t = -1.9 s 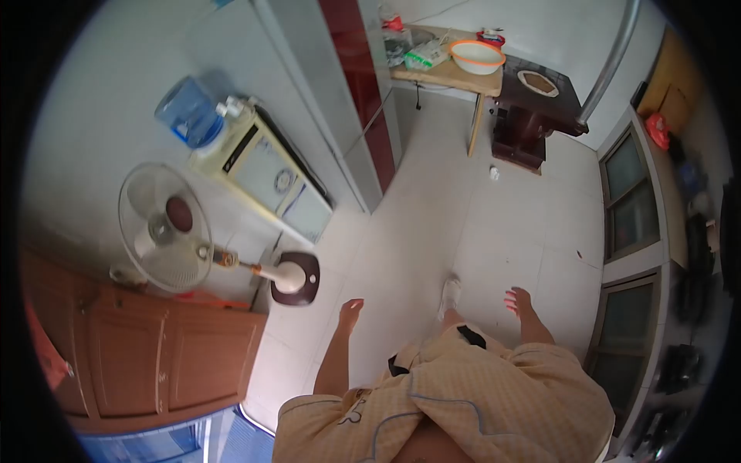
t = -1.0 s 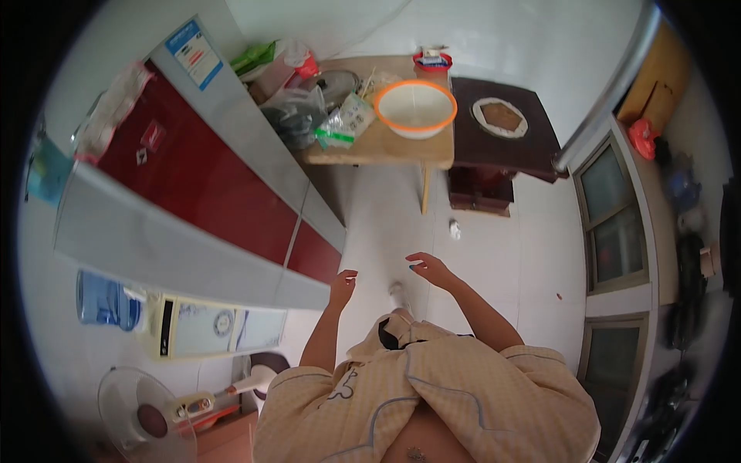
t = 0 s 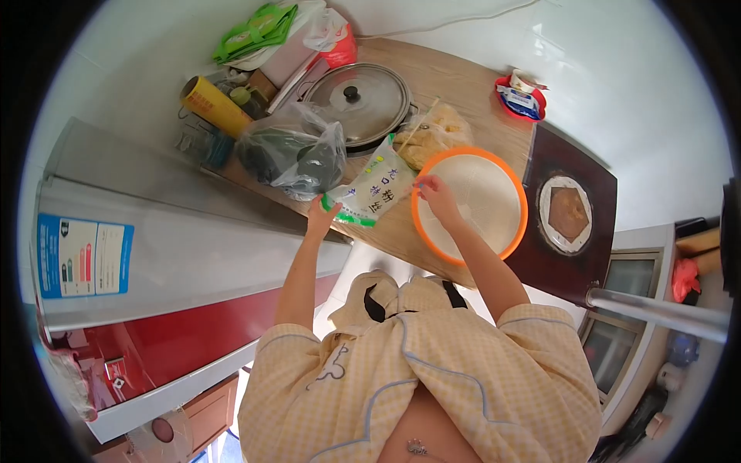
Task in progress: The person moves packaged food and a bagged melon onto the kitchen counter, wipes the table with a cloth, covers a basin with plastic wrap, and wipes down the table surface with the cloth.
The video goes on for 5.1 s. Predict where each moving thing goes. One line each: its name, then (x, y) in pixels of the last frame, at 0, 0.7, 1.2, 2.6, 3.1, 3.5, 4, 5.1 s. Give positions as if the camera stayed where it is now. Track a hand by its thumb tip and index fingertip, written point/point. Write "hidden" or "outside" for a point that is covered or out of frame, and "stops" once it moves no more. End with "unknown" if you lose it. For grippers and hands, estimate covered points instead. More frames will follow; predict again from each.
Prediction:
green and white vermicelli packet: (370, 188) (371, 185) (359, 182) (454, 199) (458, 205) (450, 203) stops
left hand: (337, 203)/(318, 193) (346, 206)/(344, 195) (324, 190)/(327, 179) (430, 218)/(419, 201) (429, 207)/(426, 193) (419, 212)/(419, 207) (392, 158)/(388, 153) (406, 146)/(404, 136)
right hand: (420, 186)/(415, 179) (385, 166)/(398, 163) (390, 156)/(394, 157) (476, 178)/(474, 170) (484, 207)/(480, 190) (479, 216)/(472, 190) (474, 219)/(477, 197) (474, 232)/(476, 218)

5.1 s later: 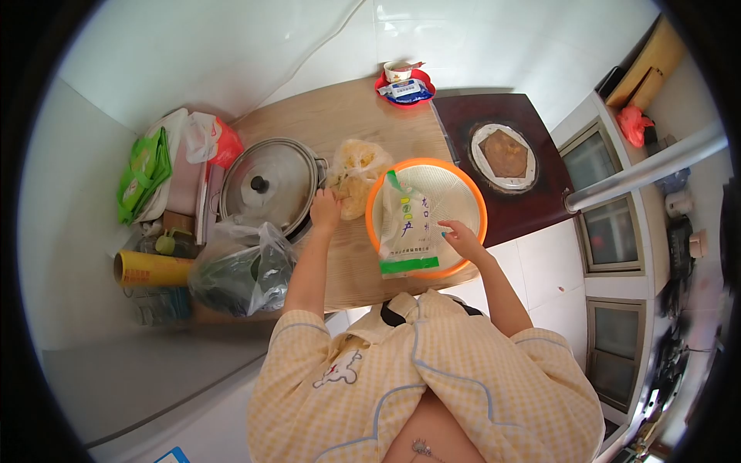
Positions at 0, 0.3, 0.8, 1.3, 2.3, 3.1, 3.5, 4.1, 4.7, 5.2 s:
wooden chopsticks: hidden hidden hidden (306, 190) (438, 205) hidden hidden hidden hidden hidden
metal peeler: hidden hidden hidden (332, 200) (469, 214) (446, 221) (440, 218) stops
left hand: (336, 200)/(328, 193) (337, 204)/(330, 200) (336, 202)/(334, 200) (317, 191)/(314, 189) (443, 204)/(435, 197) (436, 218)/(430, 202) (400, 175)/(399, 171) (346, 174)/(342, 180) (351, 175)/(349, 176) (350, 199)/(347, 205)
right hand: (443, 235)/(437, 222) (448, 234)/(442, 223) (448, 232)/(441, 223) (446, 226)/(438, 217) (454, 214)/(450, 206) (432, 226)/(439, 212) (432, 223)/(438, 219) (425, 186)/(425, 181) (362, 170)/(362, 164) (369, 135)/(370, 136)

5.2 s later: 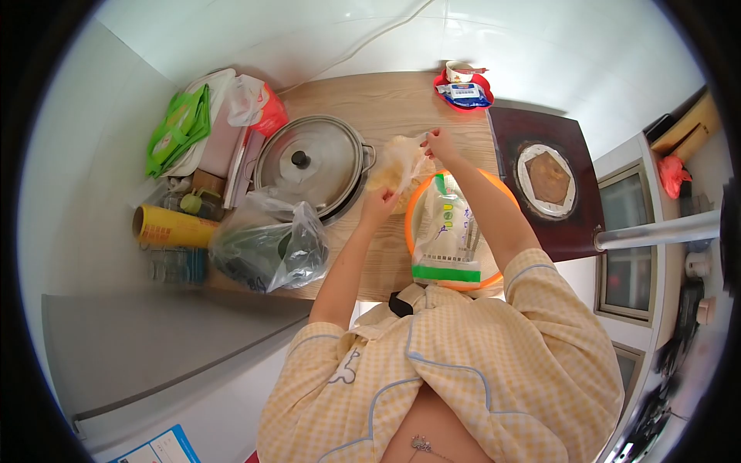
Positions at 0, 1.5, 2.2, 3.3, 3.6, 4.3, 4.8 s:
green and white vermicelli packet: (447, 234) (447, 234) (447, 234) (447, 234) (447, 234) (447, 234) (538, 222)
orange-rimmed white basin: (462, 229) (462, 229) (462, 229) (462, 229) (462, 229) (482, 225) (547, 229)
clear bag of yellow food: (399, 170) (397, 179) (406, 143) (465, 220) (467, 218) (467, 218) (549, 234)
left hand: (395, 195)/(390, 200) (365, 177)/(370, 185) (377, 147)/(376, 145) (461, 248)/(457, 243) (470, 223)/(457, 217) (428, 228)/(427, 221) (512, 218)/(512, 214)
right hand: (425, 134)/(425, 134) (421, 163)/(420, 161) (447, 122)/(443, 119) (505, 214)/(502, 198) (527, 217)/(527, 205) (518, 255)/(513, 244) (563, 271)/(560, 262)

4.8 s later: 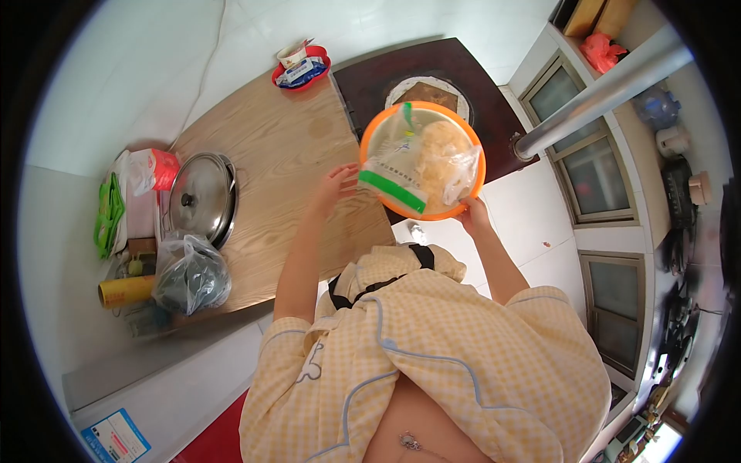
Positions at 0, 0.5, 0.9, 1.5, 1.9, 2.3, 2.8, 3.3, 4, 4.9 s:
green and white vermicelli packet: (396, 159) (407, 169) (405, 171) (406, 172) (411, 172) (413, 169) (413, 170) (403, 164) stops
orange-rimmed white basin: (423, 161) (432, 169) (432, 171) (435, 175) (439, 177) (437, 178) (435, 178) (434, 172) (428, 165) (428, 165)
clear bag of yellow food: (447, 163) (454, 174) (454, 177) (459, 181) (460, 179) (455, 181) (453, 182) (445, 172) stops
red bowl with wipes pack and paper cup: (301, 68) (301, 68) (301, 68) (301, 68) (301, 69) (304, 72) (326, 79) (414, 99) (484, 107) (483, 127)
left hand: (346, 169)/(353, 165) (357, 185)/(364, 183) (337, 192)/(344, 191) (302, 139)/(305, 138) (300, 97)/(303, 100) (299, 88)/(297, 88) (306, 102)/(307, 95) (387, 125)/(388, 118) (462, 124)/(456, 123) (454, 136)/(450, 137)
right hand: (459, 199)/(456, 191) (455, 210)/(455, 202) (458, 206)/(457, 202) (468, 201)/(479, 200) (465, 202)/(476, 196) (451, 203)/(461, 196) (460, 194)/(463, 194) (456, 142)/(454, 137) (505, 134)/(500, 136) (491, 155)/(487, 153)

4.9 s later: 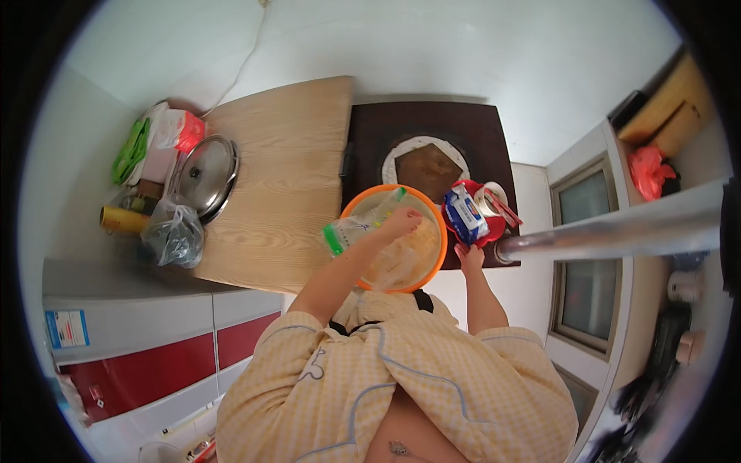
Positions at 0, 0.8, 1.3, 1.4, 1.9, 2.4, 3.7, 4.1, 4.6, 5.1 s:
green melon in clear plastic bag: (174, 234) (174, 234) (174, 234) (174, 234) (167, 236) (171, 241) (217, 253) (223, 252) (241, 247) (250, 245)
left hand: (420, 219)/(420, 217) (252, 238)/(259, 234) (166, 254)/(154, 257) (160, 247)/(145, 249) (172, 253)/(170, 250) (176, 262)/(173, 260) (235, 282)/(232, 282) (199, 265)/(191, 259) (186, 234)/(190, 230) (196, 222)/(204, 228)
right hand: (469, 245)/(466, 241) (454, 222)/(458, 218) (267, 215)/(265, 211) (234, 231)/(236, 227) (172, 235)/(176, 229) (194, 250)/(198, 252) (282, 247)/(284, 253) (282, 226)/(281, 234) (299, 214)/(302, 216) (283, 229)/(280, 236)

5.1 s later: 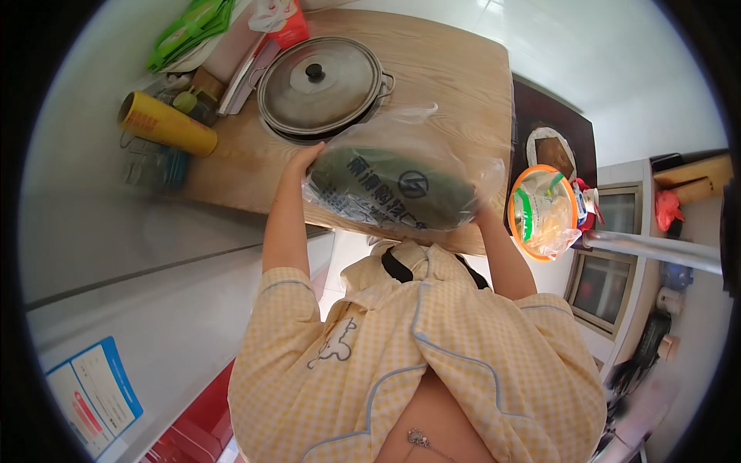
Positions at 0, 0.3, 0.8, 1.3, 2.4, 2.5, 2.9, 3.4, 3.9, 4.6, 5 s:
green melon in clear plastic bag: (393, 185) (391, 186) (395, 209) (414, 254) (503, 344) (510, 347) (551, 345) (580, 326) (598, 311) (637, 288) (651, 275)
left hand: (320, 140)/(323, 151) (328, 150)/(332, 162) (331, 172)/(331, 182) (348, 213)/(345, 222) (514, 296)/(493, 285) (529, 301)/(509, 292) (567, 301)/(550, 292) (594, 286)/(580, 277) (605, 272)/(591, 265) (635, 245)/(626, 246) (653, 238)/(646, 237)
right hand: (468, 180)/(451, 185) (465, 172)/(451, 178) (469, 193)/(451, 199) (479, 245)/(460, 251) (515, 360)/(505, 356) (516, 366)/(507, 359) (546, 368)/(543, 365) (573, 351)/(567, 346) (599, 328)/(594, 326) (640, 311)/(638, 307) (649, 300)/(649, 296)

